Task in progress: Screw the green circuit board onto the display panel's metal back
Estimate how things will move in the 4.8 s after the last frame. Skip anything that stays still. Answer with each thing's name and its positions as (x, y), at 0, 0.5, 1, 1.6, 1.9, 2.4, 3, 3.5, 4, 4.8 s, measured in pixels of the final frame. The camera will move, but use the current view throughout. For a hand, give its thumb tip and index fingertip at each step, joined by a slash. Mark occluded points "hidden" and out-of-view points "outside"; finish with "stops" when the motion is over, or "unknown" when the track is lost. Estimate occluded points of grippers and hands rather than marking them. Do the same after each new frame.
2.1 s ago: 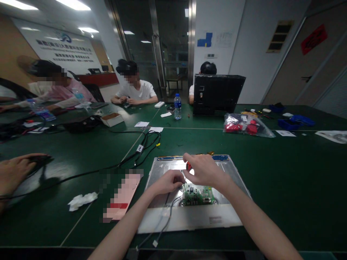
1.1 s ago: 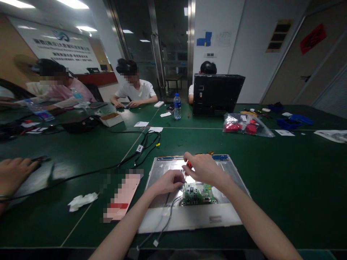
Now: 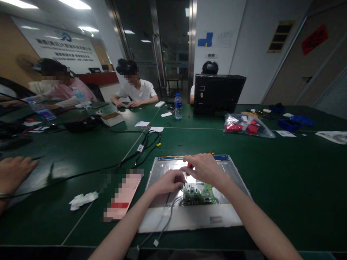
orange and black screwdriver: (189, 168) (188, 167) (188, 166) (189, 167) (189, 166) (188, 166) (188, 166) (189, 167) (190, 164) (196, 158)
left hand: (181, 185)/(183, 185) (181, 185)/(184, 184) (181, 185)/(184, 183) (182, 185)/(184, 183) (181, 185)/(183, 184) (182, 185)/(185, 184) (183, 184)/(185, 185) (183, 185)/(185, 185) (183, 185)/(185, 186) (183, 178)/(183, 179)
right hand: (183, 168)/(187, 166) (185, 169)/(184, 163) (184, 171)/(184, 164) (185, 170)/(184, 164) (184, 168)/(186, 164) (185, 167)/(184, 164) (184, 167)/(184, 163) (184, 167)/(185, 163) (184, 167)/(186, 161) (190, 160)/(193, 156)

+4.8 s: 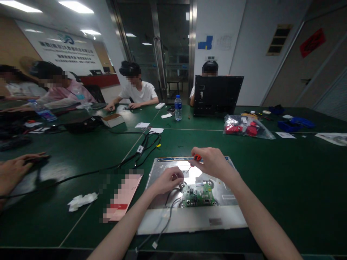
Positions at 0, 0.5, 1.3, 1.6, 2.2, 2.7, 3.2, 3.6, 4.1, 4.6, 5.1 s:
orange and black screwdriver: (196, 160) (216, 165) (227, 178) (226, 179) (226, 178) (230, 174) (228, 154) (220, 162) (216, 165) stops
left hand: (183, 180)/(183, 181) (180, 173)/(182, 172) (178, 180)/(182, 179) (193, 184)/(194, 183) (207, 184)/(208, 186) (205, 185)/(209, 184) (204, 183)/(206, 187) stops
right hand: (190, 161)/(193, 158) (215, 165)/(219, 165) (227, 178)/(228, 179) (225, 178)/(227, 180) (225, 178)/(226, 180) (229, 173)/(230, 176) (222, 153)/(229, 154) (216, 162)/(219, 157) (218, 167)/(211, 161) (216, 168)/(210, 163) (215, 168)/(211, 162)

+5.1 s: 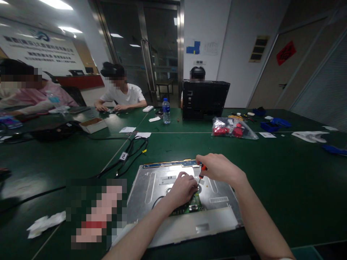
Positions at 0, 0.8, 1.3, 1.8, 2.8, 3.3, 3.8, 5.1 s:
right hand: (203, 171)/(199, 166) (203, 174)/(198, 170) (200, 174)/(199, 169) (199, 172)/(198, 169) (199, 172)/(196, 169) (201, 176)/(195, 174) (200, 173)/(199, 167) (200, 173)/(199, 168)

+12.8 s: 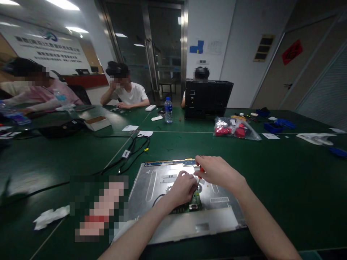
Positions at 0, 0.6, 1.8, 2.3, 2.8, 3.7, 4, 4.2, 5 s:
right hand: (198, 171)/(198, 167) (199, 175)/(198, 168) (202, 173)/(198, 168) (203, 174)/(196, 170) (205, 175)/(198, 169) (200, 171)/(199, 168) (203, 174)/(197, 169) (200, 171)/(198, 167) (202, 173)/(199, 168)

